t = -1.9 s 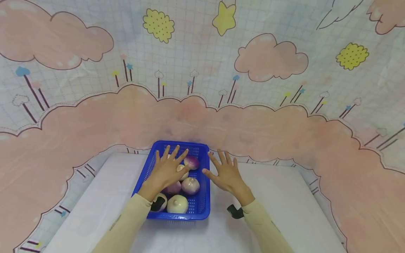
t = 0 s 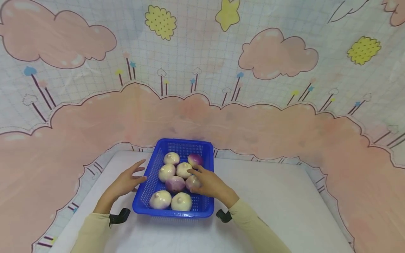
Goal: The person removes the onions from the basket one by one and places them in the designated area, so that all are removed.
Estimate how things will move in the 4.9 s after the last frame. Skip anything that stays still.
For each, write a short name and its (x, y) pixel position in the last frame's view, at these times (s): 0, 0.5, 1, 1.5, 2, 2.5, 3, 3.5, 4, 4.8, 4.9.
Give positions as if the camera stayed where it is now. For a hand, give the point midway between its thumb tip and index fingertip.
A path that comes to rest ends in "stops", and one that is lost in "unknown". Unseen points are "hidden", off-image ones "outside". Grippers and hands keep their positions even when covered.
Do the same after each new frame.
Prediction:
purple and white onion: (194, 183) (194, 183) (192, 186) (192, 183) (189, 182) (189, 182) (193, 175) (212, 165) (225, 167) stops
right hand: (185, 179) (183, 185) (182, 185) (185, 185) (184, 183) (183, 183) (188, 177) (207, 167) (220, 168) stops

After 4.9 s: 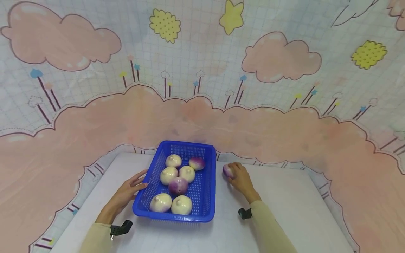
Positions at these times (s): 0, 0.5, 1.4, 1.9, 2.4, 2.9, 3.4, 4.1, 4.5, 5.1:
right hand: (224, 172) (222, 173) (221, 168) (218, 164) (200, 172) (190, 180) (181, 189) (176, 200) (175, 205) (176, 207)

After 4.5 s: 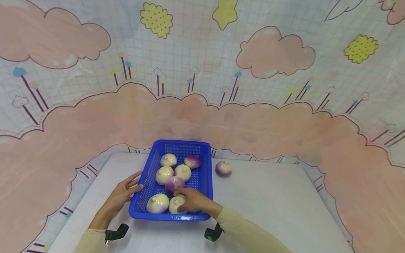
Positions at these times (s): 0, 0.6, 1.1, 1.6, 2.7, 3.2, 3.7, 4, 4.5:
white onion: (178, 204) (179, 204) (179, 200) (184, 193) (211, 176) (225, 174) (236, 173) (240, 171) (243, 170)
right hand: (172, 204) (173, 206) (173, 199) (178, 190) (208, 174) (222, 171) (233, 169) (237, 167) (241, 166)

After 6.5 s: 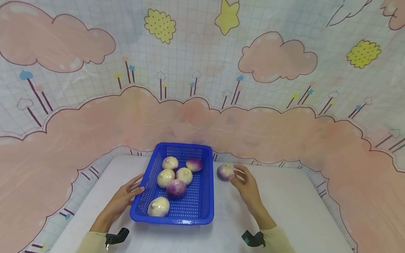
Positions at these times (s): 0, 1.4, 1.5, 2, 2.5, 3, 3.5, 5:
white onion with purple tinge: (158, 207) (158, 207) (158, 207) (158, 207) (158, 207) (158, 207) (157, 205) (190, 188)
right hand: (228, 172) (176, 189) (173, 190) (159, 200) (152, 204) (153, 204) (153, 203) (187, 186)

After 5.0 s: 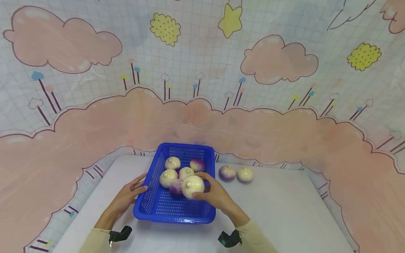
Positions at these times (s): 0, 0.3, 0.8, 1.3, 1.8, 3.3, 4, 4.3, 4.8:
white onion with purple tinge: (193, 187) (200, 185) (213, 181) (230, 178) (244, 177) (265, 175) stops
right hand: (189, 185) (198, 182) (211, 180) (228, 178) (243, 176) (264, 175) (264, 177) (264, 178) (270, 173)

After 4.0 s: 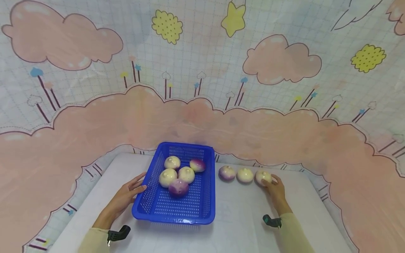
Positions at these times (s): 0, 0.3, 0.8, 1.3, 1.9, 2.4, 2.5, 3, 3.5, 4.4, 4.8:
right hand: (264, 178) (264, 179) (270, 174) (258, 167) (251, 171) (250, 172) (249, 171) (241, 172) (225, 169) (195, 172) (186, 169)

